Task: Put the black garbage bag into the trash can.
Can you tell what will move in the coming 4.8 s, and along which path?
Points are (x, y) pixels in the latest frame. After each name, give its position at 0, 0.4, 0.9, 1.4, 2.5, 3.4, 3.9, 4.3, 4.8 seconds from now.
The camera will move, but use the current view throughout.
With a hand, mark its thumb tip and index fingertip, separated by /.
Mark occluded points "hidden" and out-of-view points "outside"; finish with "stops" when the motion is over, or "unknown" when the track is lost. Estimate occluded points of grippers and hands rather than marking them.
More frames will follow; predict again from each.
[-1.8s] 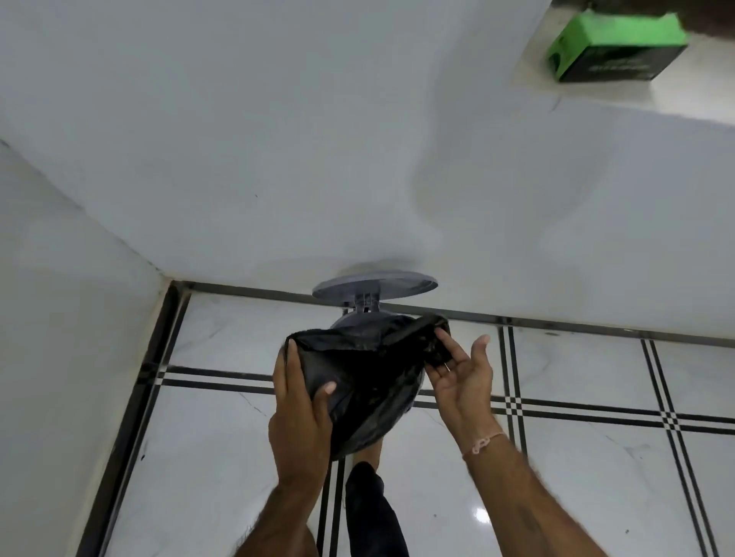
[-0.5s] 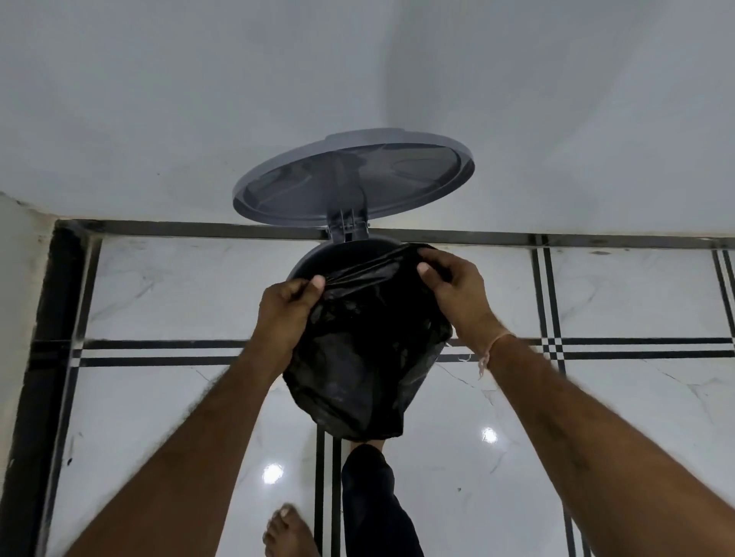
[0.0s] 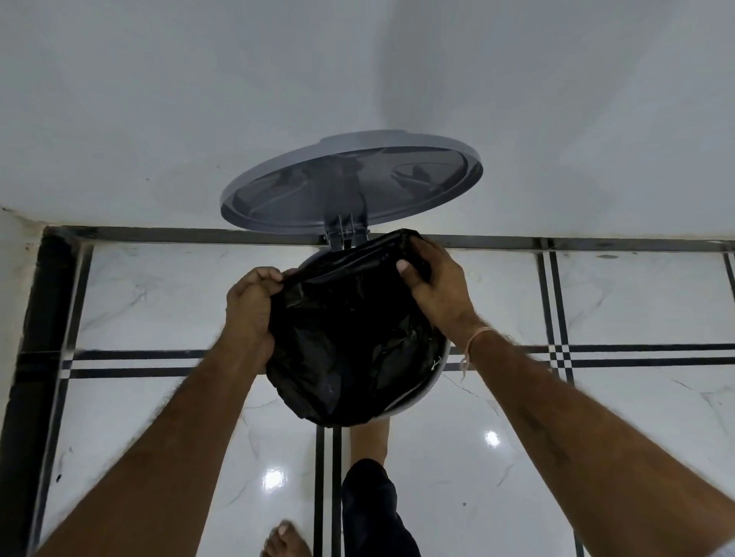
left hand: (286, 295)/(285, 281) (277, 282)/(306, 270) (289, 264)/(300, 270) (286, 309)/(286, 298) (290, 383)/(289, 373) (303, 397)/(312, 395) (302, 384)/(307, 386) (279, 354)/(287, 361) (279, 345)/(284, 356)
right hand: (399, 265)/(408, 241) (408, 242)/(408, 233) (417, 233)/(422, 275) (431, 296)/(434, 288) (452, 353)/(453, 361) (441, 375)/(431, 381) (450, 367)/(434, 369) (449, 339)/(438, 344) (470, 310)/(466, 320)

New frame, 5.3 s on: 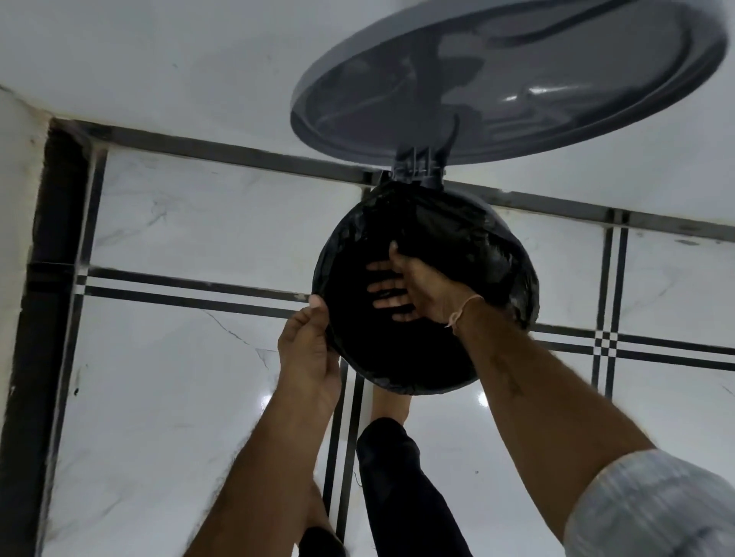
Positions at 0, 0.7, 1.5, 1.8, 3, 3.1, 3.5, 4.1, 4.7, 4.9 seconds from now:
left hand: (322, 297)/(334, 305) (326, 297)/(332, 302) (361, 199)/(359, 210) (362, 197)/(356, 217) (378, 189)/(373, 207) (380, 191)/(374, 209) (367, 194)/(364, 211) (360, 193)/(369, 214) (336, 220)/(346, 238) (336, 217)/(344, 235)
right hand: (392, 240)/(367, 269) (393, 267)/(384, 290) (492, 205)/(507, 193) (504, 189)/(499, 194) (475, 193)/(471, 209) (472, 193)/(466, 208) (484, 180)/(476, 216) (478, 197)/(480, 220) (499, 219)/(496, 243) (502, 217)/(482, 237)

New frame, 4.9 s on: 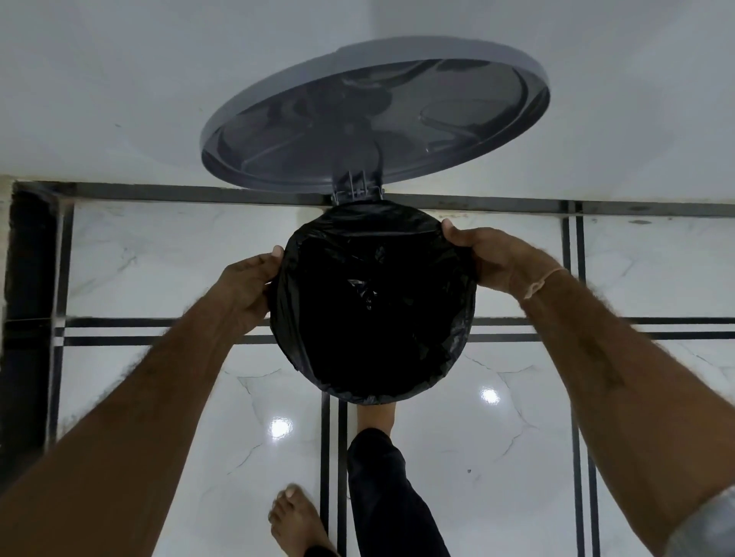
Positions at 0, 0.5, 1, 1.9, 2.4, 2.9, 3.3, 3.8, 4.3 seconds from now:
left hand: (283, 246)/(293, 262) (276, 267)/(292, 285) (276, 281)/(293, 284) (275, 309)/(291, 320) (288, 341)/(305, 346) (294, 359)/(308, 344) (289, 358)/(316, 356) (320, 378)/(341, 372) (326, 376)/(342, 371)
right hand: (439, 227)/(427, 246) (449, 230)/(434, 255) (458, 237)/(439, 260) (465, 295)/(449, 303) (469, 314)/(454, 318) (473, 330)/(455, 325) (470, 347)/(447, 348) (437, 369)/(413, 370) (432, 373)/(406, 369)

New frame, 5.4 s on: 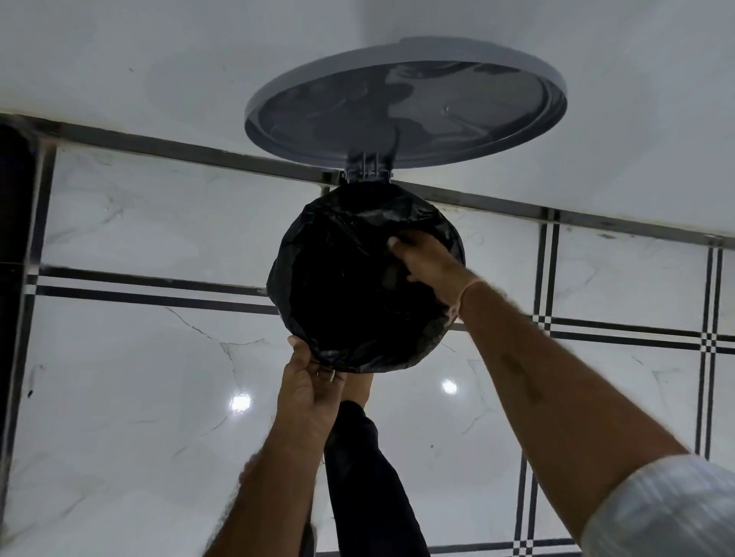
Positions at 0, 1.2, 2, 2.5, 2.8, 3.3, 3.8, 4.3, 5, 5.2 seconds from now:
left hand: (301, 330)/(322, 326) (297, 329)/(325, 326) (297, 327)/(320, 326) (324, 338)/(337, 331) (288, 324)/(315, 321) (293, 310)/(305, 302) (293, 301)/(303, 298) (282, 294)/(292, 294) (281, 297)/(293, 297) (275, 300)/(295, 304)
right hand: (385, 240)/(391, 237) (305, 298)/(294, 301) (419, 346)/(406, 347) (414, 341)/(397, 336) (462, 324)/(422, 320) (451, 306)/(427, 308) (458, 292)/(434, 293) (451, 290)/(432, 294) (463, 284)/(442, 290) (464, 293)/(441, 298)

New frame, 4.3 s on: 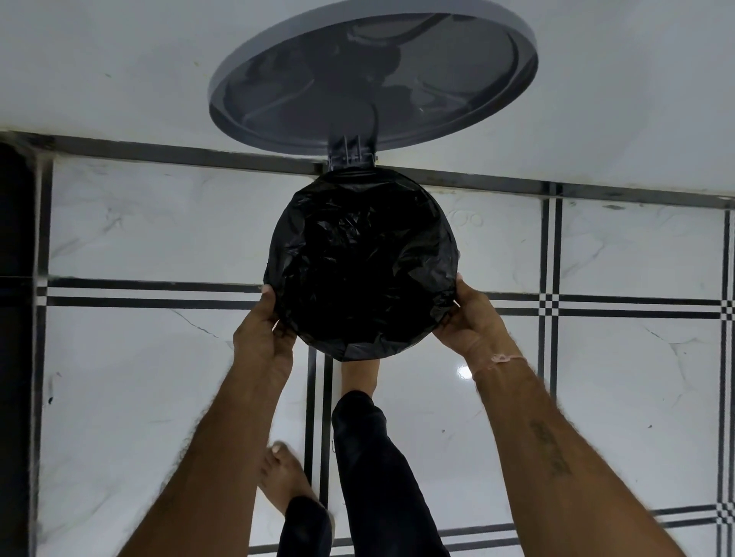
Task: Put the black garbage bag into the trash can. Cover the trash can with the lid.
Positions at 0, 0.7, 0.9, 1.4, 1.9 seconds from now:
black garbage bag: (362, 264) (363, 265) (363, 266) (375, 278) (375, 278)
gray trash can lid: (372, 75) (372, 75) (372, 75) (372, 75) (362, 157)
left hand: (276, 288)/(285, 287) (275, 291)/(287, 290) (268, 294)/(290, 297) (222, 128)/(211, 167) (288, 161)/(260, 141)
right hand: (446, 273)/(429, 278) (459, 266)/(438, 273) (460, 275)/(437, 282) (545, 93)/(523, 113) (478, 140)/(466, 147)

